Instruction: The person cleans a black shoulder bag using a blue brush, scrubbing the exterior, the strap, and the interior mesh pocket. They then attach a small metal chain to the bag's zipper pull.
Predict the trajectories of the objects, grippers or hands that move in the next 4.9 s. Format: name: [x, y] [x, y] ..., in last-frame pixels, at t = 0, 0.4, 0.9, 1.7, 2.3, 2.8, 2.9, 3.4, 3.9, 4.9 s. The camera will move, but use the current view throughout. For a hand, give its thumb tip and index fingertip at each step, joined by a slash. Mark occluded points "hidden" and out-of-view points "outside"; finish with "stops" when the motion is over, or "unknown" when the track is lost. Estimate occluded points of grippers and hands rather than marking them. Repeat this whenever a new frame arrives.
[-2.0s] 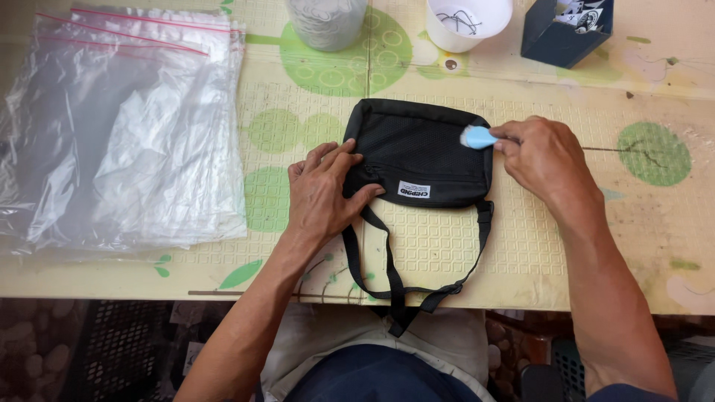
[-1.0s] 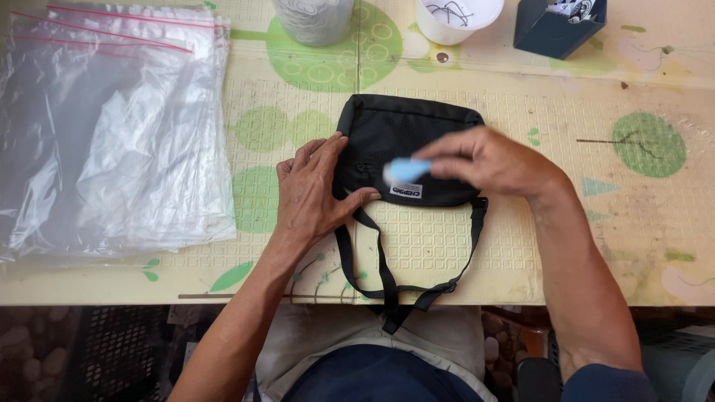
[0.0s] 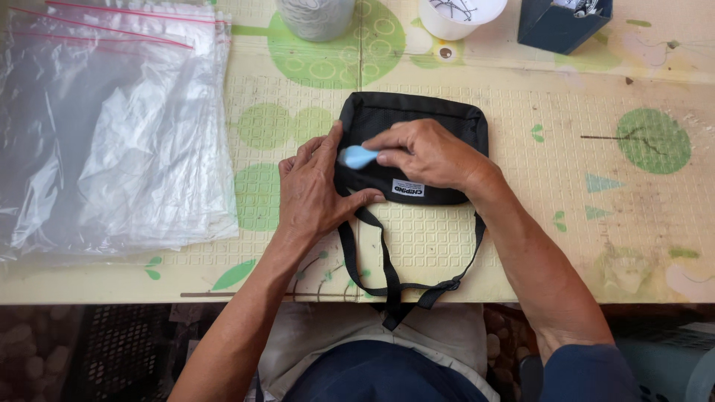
small blue brush: [378, 154] [505, 177] [380, 178] [359, 121] [414, 104] [406, 93] [407, 92] [410, 90] [407, 89] [501, 116]
left hand: [382, 198]/[335, 124] [384, 198]/[351, 140] [383, 208]/[323, 117] [383, 199]/[307, 115] [383, 191]/[357, 138] [374, 143]/[354, 131] [371, 122]/[358, 112] [360, 100]/[365, 98] [352, 99]/[350, 88] [357, 103]/[364, 96]
right hand: [375, 158]/[361, 151] [512, 180]/[494, 171] [375, 181]/[361, 171] [359, 123]/[344, 107] [413, 110]/[404, 95] [401, 96]/[395, 78] [401, 93]/[398, 76] [403, 93]/[400, 75] [399, 92]/[392, 71] [493, 123]/[503, 121]

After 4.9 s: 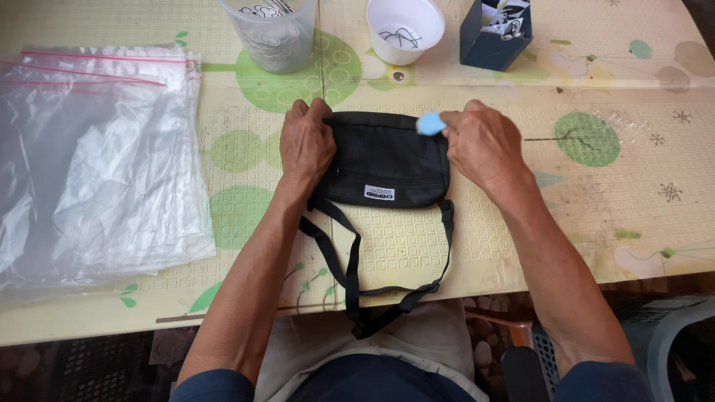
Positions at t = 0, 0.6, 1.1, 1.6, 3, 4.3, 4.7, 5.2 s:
small blue brush: [449, 127] [440, 148] [434, 158] [472, 129] [428, 207] [500, 198] [510, 206] [510, 206]
left hand: [321, 126]/[326, 118] [362, 129]/[372, 125] [421, 122]/[419, 124] [421, 116]/[417, 114] [424, 119]/[420, 119] [395, 187]/[393, 187] [394, 184]/[393, 183] [388, 187]/[387, 180]
right hand: [443, 134]/[452, 132] [434, 168]/[439, 151] [430, 163]/[437, 143] [466, 131]/[470, 113] [429, 211]/[417, 197] [472, 206]/[479, 204] [445, 211]/[452, 191] [421, 178]/[435, 172]

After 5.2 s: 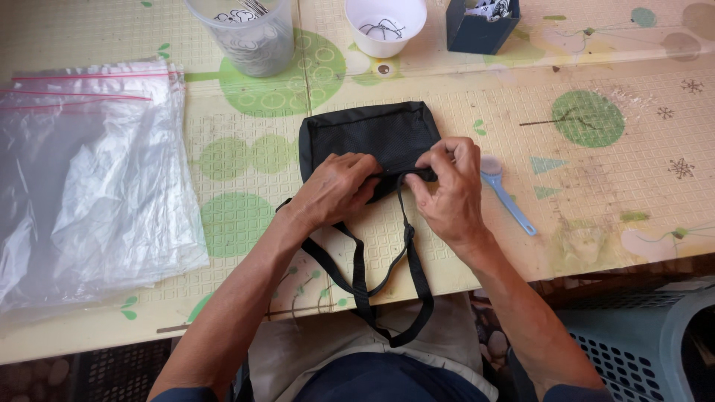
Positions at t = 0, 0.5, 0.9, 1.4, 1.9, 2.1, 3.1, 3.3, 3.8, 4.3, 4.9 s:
left hand: [376, 184]/[374, 177] [375, 189]/[370, 176] [383, 203]/[373, 164] [390, 198]/[373, 162] [380, 216]/[371, 163] [355, 209]/[353, 203] [297, 234]/[308, 237] [307, 239]/[316, 239] [319, 220]/[340, 205] [295, 228]/[333, 210] [301, 214]/[317, 197]
right hand: [407, 173]/[420, 166] [423, 174]/[424, 156] [423, 169]/[419, 160] [406, 186]/[406, 146] [418, 167]/[408, 146] [419, 168]/[411, 144] [419, 170]/[410, 146] [418, 187]/[406, 149] [402, 222]/[400, 226] [450, 280]/[453, 276] [470, 275]/[473, 262]

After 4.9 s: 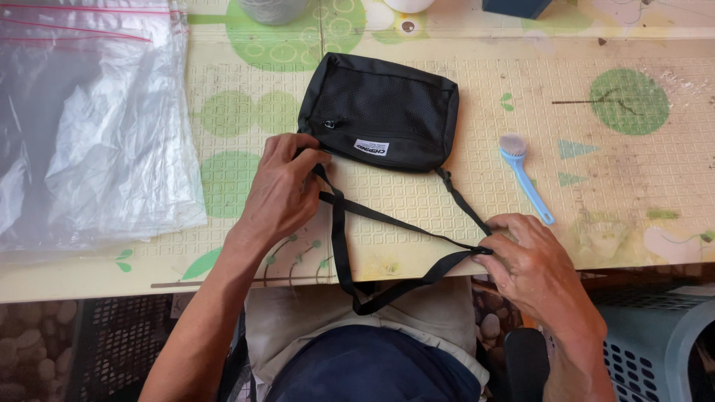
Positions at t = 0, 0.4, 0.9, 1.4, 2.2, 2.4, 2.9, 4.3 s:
black shoulder bag: [380, 113] [375, 118] [370, 119] [371, 119] [372, 119] [372, 120] [366, 120] [359, 128]
left hand: [307, 181]/[325, 164] [288, 154]/[299, 149] [291, 142]/[287, 143] [255, 164]/[269, 175] [267, 150]/[288, 146] [264, 149]/[288, 146] [273, 149]/[280, 149] [383, 185]/[385, 173]
right hand: [479, 260]/[483, 247] [490, 258]/[489, 231] [495, 265]/[481, 259] [502, 256]/[488, 249] [505, 254]/[505, 231] [490, 247]/[495, 240] [531, 243]/[535, 240] [417, 254]/[408, 250]

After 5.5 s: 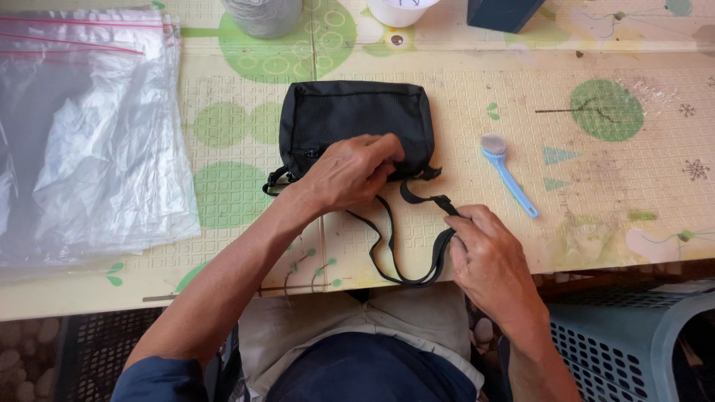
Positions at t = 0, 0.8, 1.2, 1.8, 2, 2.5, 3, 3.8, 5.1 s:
black shoulder bag: [356, 132] [358, 125] [355, 122] [358, 121] [357, 120] [359, 126] [358, 131] [362, 130] [362, 111]
left hand: [393, 170]/[392, 161] [384, 166]/[390, 160] [381, 161]/[393, 158] [385, 164]/[389, 155] [371, 146]/[376, 145] [372, 143]/[374, 144] [367, 148]/[373, 145] [377, 160]/[377, 161] [394, 176]/[396, 163]
right hand: [456, 235]/[445, 218] [412, 166]/[401, 167] [411, 158]/[418, 139] [412, 143]/[413, 124] [409, 148]/[404, 118] [405, 152]/[404, 123] [402, 150]/[405, 119] [431, 155]/[431, 127] [404, 161]/[409, 119]

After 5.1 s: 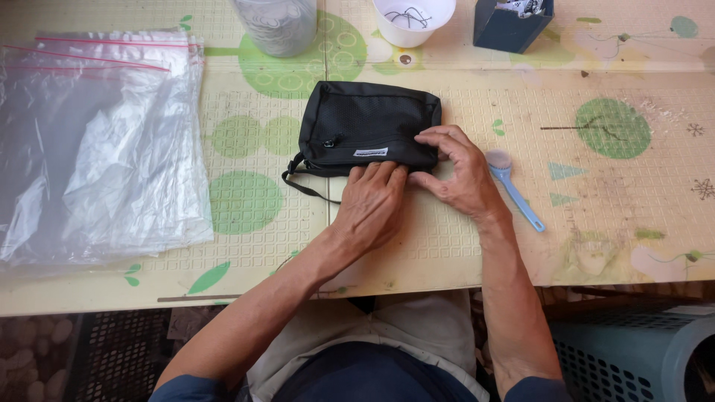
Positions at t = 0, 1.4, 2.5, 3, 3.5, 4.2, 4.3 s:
black shoulder bag: [370, 128] [366, 133] [367, 140] stops
left hand: [399, 191]/[401, 178] [396, 198]/[405, 178] [385, 191]/[396, 184] [362, 169]/[367, 165] [363, 178]/[366, 172] [348, 149]/[360, 167] [336, 136]/[360, 162]
right hand: [409, 177]/[415, 137] [416, 163]/[417, 142] [415, 167]/[422, 147] [395, 175]/[389, 173] [413, 183]/[416, 174] [400, 190]/[415, 179] [385, 182]/[395, 179]

